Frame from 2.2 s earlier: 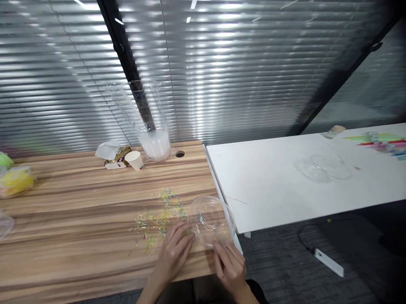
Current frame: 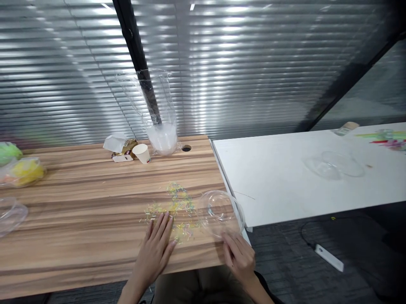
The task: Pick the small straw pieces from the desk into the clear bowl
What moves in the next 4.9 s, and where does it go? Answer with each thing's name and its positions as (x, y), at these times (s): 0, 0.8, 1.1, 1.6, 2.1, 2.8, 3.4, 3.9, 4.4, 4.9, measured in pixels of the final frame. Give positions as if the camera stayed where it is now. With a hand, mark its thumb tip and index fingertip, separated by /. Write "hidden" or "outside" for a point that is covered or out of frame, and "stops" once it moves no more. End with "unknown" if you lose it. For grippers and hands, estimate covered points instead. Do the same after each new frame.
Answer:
clear plastic bowl: (221, 214) (221, 213) (220, 215) (220, 213) (219, 217) (214, 217) (224, 208) (219, 209) (217, 214) (225, 227)
left hand: (173, 239)/(174, 219) (177, 228)/(178, 207) (165, 234)/(172, 221) (173, 230)/(178, 228) (169, 229)/(177, 225) (167, 233)/(175, 223) (173, 229)/(176, 230) (171, 228)/(175, 226) (171, 225)/(174, 230) (166, 234)/(166, 227)
right hand: (228, 241)/(220, 233) (228, 241)/(221, 233) (228, 241)/(220, 233) (228, 241)/(221, 234) (228, 244)/(220, 237) (227, 243)/(219, 238) (229, 238)/(223, 228) (229, 239)/(222, 231) (229, 243)/(220, 235) (237, 259)/(228, 249)

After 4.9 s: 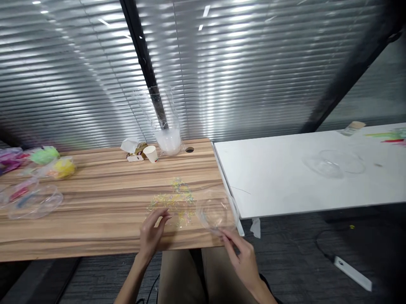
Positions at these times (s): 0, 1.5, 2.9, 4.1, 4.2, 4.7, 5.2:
clear plastic bowl: (218, 212) (205, 168) stops
pile of small colorful straw pieces: (175, 202) (178, 209) stops
left hand: (167, 215)/(168, 210) (184, 202)/(186, 188) (175, 193)/(180, 191) (176, 193)/(180, 193) (176, 192)/(180, 193) (174, 192)/(179, 189) (176, 192)/(179, 189)
right hand: (226, 238)/(219, 230) (202, 192)/(196, 188) (181, 190)/(180, 192) (180, 195)/(178, 195) (179, 195)/(176, 195) stops

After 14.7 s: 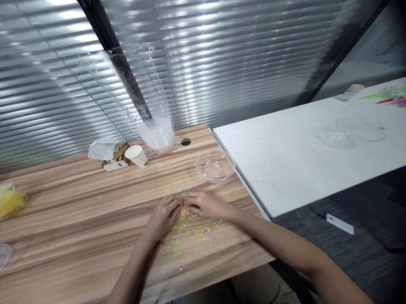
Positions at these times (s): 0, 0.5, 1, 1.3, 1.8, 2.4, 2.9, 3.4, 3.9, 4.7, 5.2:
left hand: (181, 207)/(185, 207) (182, 207)/(185, 208) (182, 208)/(185, 207) (182, 208)/(186, 206) (182, 208)/(186, 206) (182, 208)/(184, 209) (177, 208)/(179, 210) (179, 209)/(179, 212) (179, 209)/(178, 212) (177, 207)/(176, 212) (176, 206)/(175, 210)

